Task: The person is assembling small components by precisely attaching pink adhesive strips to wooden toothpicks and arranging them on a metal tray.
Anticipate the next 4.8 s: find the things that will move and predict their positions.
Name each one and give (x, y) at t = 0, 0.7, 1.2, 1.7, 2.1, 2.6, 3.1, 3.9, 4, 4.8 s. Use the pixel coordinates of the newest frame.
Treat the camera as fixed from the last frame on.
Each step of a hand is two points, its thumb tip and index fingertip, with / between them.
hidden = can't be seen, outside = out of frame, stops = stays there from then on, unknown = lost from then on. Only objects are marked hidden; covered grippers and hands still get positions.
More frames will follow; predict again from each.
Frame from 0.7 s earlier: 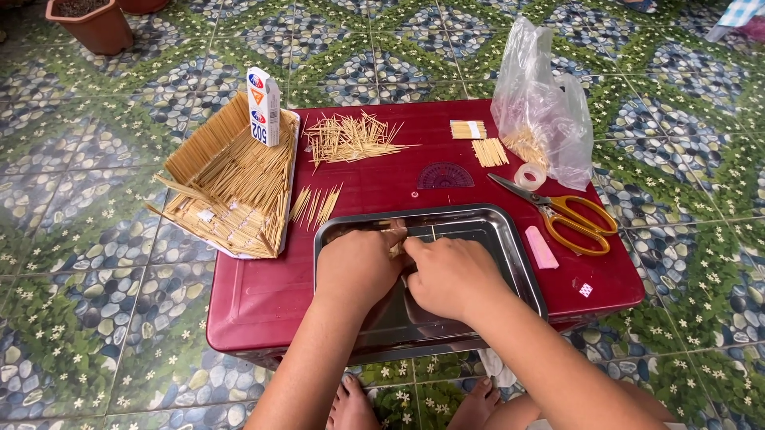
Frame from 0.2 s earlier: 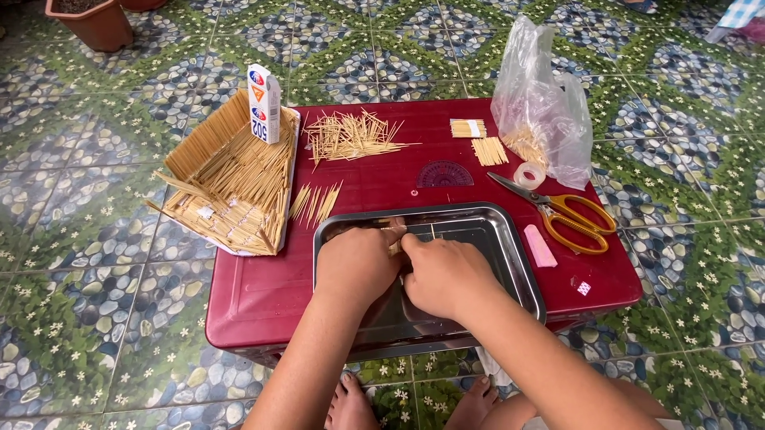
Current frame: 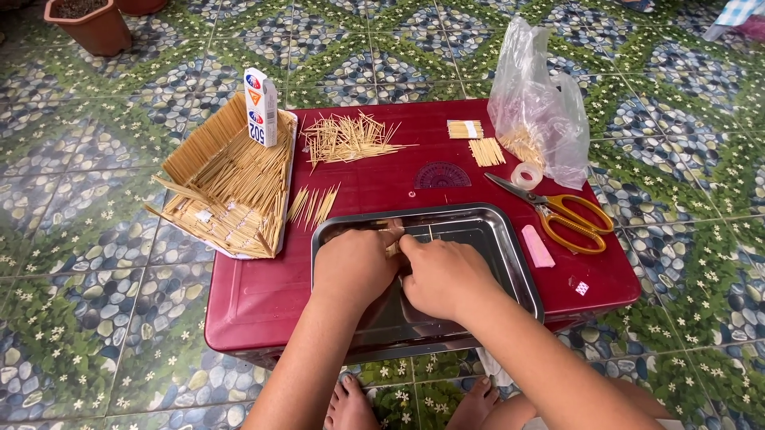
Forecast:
thin wooden toothpick: hidden hidden hidden hidden hidden hidden (388, 271) (396, 275) (398, 272) (408, 274)
left hand: (392, 258)/(396, 246) (400, 257)/(401, 237) (400, 256)/(401, 240) (400, 256)/(402, 241) (388, 256)/(388, 222) (364, 264)/(378, 247) (382, 253)/(404, 238) (390, 259)/(418, 234) (383, 256)/(408, 229) (399, 264)/(401, 270)
right hand: (417, 278)/(409, 259) (419, 274)/(410, 255) (417, 276)/(410, 259) (419, 275)/(411, 257) (419, 275)/(411, 253) (461, 247)/(441, 228) (399, 287)/(404, 282) (405, 281)/(412, 294) (411, 276)/(417, 288) (416, 274)/(415, 275)

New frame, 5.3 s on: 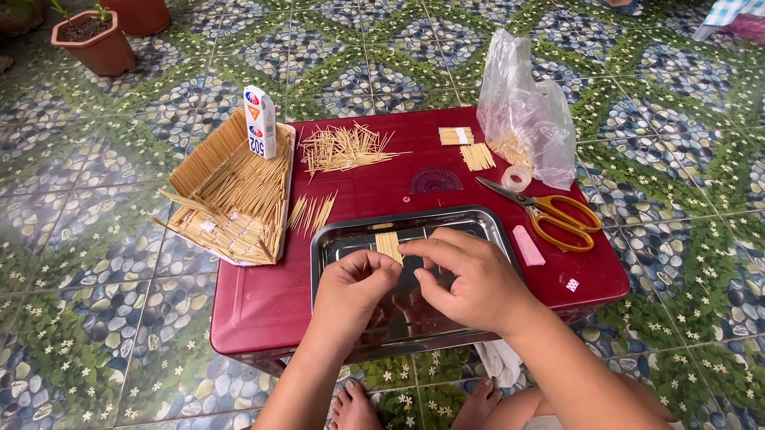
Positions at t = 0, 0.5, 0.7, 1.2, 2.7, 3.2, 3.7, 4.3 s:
right hand: (421, 268)/(402, 250) (425, 270)/(396, 250) (431, 270)/(400, 247) (432, 272)/(398, 255) (427, 273)/(410, 268) (427, 268)/(400, 260) (422, 279)/(398, 250) (425, 268)/(412, 261)

